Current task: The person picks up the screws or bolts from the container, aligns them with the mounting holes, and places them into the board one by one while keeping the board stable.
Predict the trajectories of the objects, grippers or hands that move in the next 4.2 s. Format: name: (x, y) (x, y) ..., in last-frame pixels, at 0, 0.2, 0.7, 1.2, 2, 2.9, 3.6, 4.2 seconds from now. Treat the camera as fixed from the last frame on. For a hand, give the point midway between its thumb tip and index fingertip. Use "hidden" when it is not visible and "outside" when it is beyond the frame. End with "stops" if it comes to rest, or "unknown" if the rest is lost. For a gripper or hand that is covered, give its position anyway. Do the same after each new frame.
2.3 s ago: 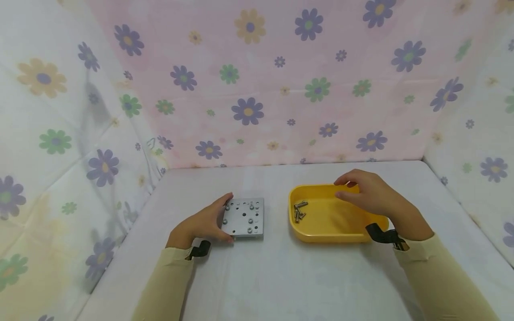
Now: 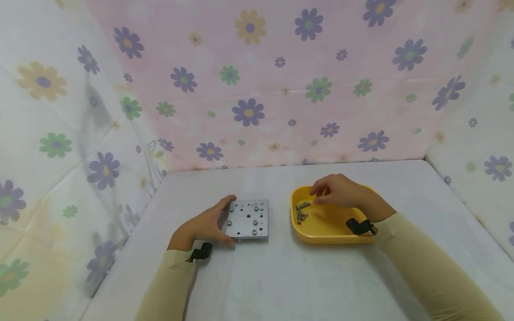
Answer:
small silver bolt: hidden hidden hidden hidden (299, 209) (300, 209) (302, 204) (300, 198)
right hand: (307, 199) (305, 200) (299, 203) (295, 207) (293, 210) (295, 211) (297, 204) (294, 195)

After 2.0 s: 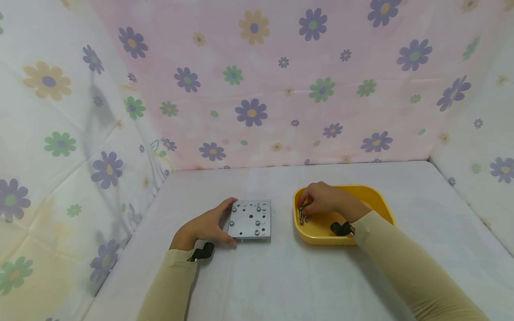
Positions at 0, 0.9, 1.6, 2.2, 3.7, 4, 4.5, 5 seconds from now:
small silver bolt: (301, 210) (303, 209) (305, 205) (302, 198) (282, 197) (276, 201) (268, 201) (258, 201)
right hand: (295, 211) (297, 211) (300, 204) (296, 196) (277, 195) (271, 199) (262, 200) (252, 198)

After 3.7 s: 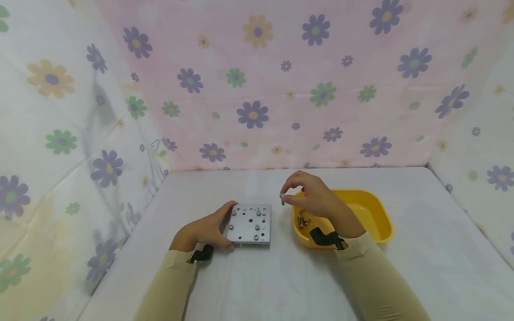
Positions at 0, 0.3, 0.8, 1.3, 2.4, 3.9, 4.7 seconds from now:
small silver bolt: (282, 199) (276, 203) (268, 203) (259, 203) (251, 214) stops
right hand: (277, 198) (271, 201) (262, 202) (252, 200) (245, 211) (244, 214) (246, 217)

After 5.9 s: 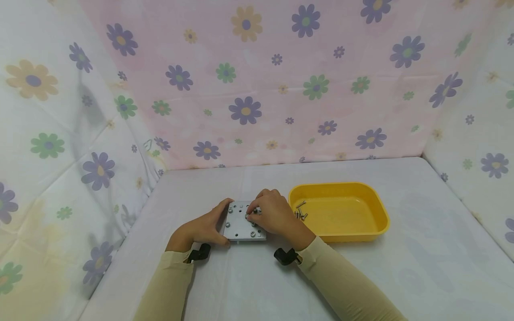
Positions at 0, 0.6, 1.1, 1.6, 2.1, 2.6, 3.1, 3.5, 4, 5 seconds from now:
right hand: (242, 216) (242, 217) (242, 216) (241, 213) (242, 212) (249, 208) (256, 208) (265, 207) (275, 206) (293, 198)

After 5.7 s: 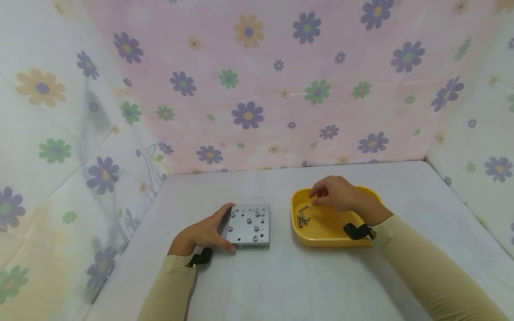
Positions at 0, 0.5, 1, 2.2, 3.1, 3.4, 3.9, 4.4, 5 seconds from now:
right hand: (306, 201) (308, 201) (305, 205) (299, 212) (295, 226) (294, 222) stops

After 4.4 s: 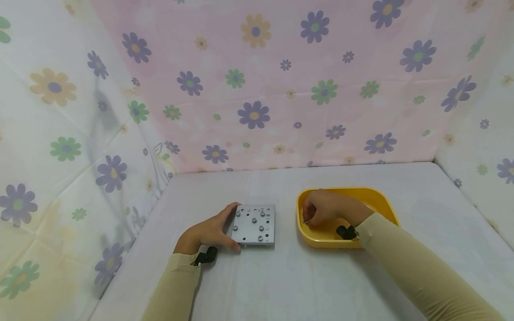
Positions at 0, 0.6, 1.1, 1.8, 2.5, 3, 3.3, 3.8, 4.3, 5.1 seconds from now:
small silver bolt: hidden (306, 221) (307, 218) (307, 214) (306, 207) (306, 203) (304, 202) (293, 207) (287, 210) (278, 219)
right hand: (304, 223) (302, 222) (301, 218) (302, 212) (300, 206) (300, 202) (298, 201) (289, 207) (282, 210) (272, 218)

